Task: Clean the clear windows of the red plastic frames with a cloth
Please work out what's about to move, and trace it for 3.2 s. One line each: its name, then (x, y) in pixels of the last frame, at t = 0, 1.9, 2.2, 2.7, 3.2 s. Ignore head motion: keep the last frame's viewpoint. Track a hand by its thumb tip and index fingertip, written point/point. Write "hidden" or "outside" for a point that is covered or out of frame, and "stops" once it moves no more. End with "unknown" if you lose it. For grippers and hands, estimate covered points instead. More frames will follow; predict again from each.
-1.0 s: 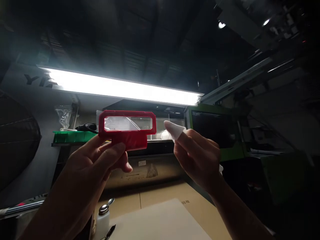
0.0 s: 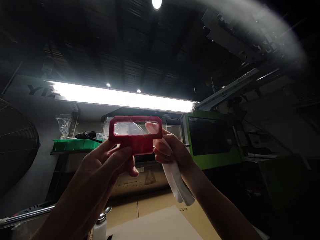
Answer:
red plastic frame with clear window: (135, 133) hidden (133, 139) (125, 142) (125, 149)
white cloth: (173, 172) (168, 177) (170, 171) (180, 176) (138, 187)
right hand: (159, 139)/(143, 128) (159, 143)/(156, 144) (160, 142)/(156, 141) (178, 151)/(177, 155) (137, 191)/(143, 192)

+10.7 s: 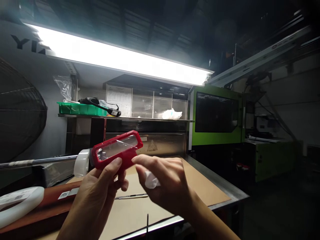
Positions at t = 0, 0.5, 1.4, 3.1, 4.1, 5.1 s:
red plastic frame with clear window: (118, 151) (118, 153) (117, 153) hidden (123, 136) (127, 138)
white cloth: (151, 180) (154, 167) (150, 166) (176, 164) (171, 169) (155, 165)
left hand: (125, 158)/(124, 163) (127, 159)/(122, 168) (126, 159)/(125, 171) unknown
right hand: (141, 170)/(133, 162) (148, 157)/(140, 153) (143, 159)/(139, 159) (138, 111)/(138, 120) (143, 124)/(138, 127) (142, 123)/(144, 122)

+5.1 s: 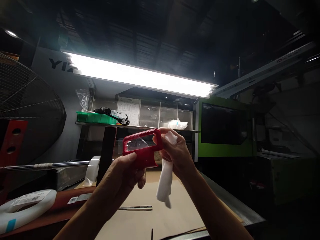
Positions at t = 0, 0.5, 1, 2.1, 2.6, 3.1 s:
red plastic frame with clear window: (142, 148) (141, 143) (142, 125) (146, 109) (140, 118) (135, 129)
white cloth: (166, 173) (166, 170) (161, 170) (168, 161) (155, 171) (173, 172)
left hand: (140, 153)/(146, 157) (139, 149)/(145, 152) (140, 131)/(144, 143) (146, 113)/(147, 131) (140, 120)/(145, 138) (137, 133)/(139, 150)
right hand: (156, 136)/(156, 134) (153, 137)/(154, 136) (156, 130)/(155, 131) (169, 108)/(167, 114) (149, 156)/(134, 147) (170, 132)/(161, 122)

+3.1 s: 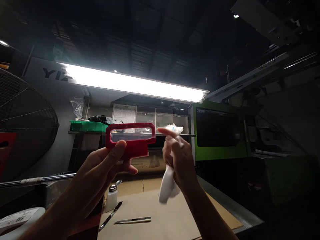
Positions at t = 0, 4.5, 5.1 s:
red plastic frame with clear window: hidden outside (167, 194)
white cloth: (169, 179) hidden (223, 229)
right hand: (164, 140)/(155, 130) outside (194, 193)/(193, 190)

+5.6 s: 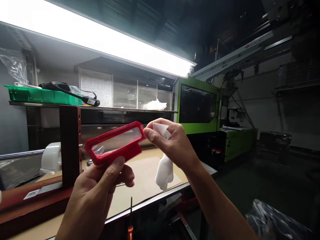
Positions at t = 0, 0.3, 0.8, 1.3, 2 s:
red plastic frame with clear window: (115, 145) (114, 144) (113, 142) (104, 141) (120, 124)
white cloth: (164, 164) (154, 140) (130, 165) (133, 159) (155, 156)
left hand: (124, 158)/(126, 160) (120, 155)/(123, 160) (118, 150)/(121, 156) (112, 150)/(113, 153) (125, 135)/(125, 144)
right hand: (142, 131)/(146, 135) (139, 137)/(140, 140) (125, 158)/(123, 154) (122, 154)/(120, 150) (146, 110)/(159, 128)

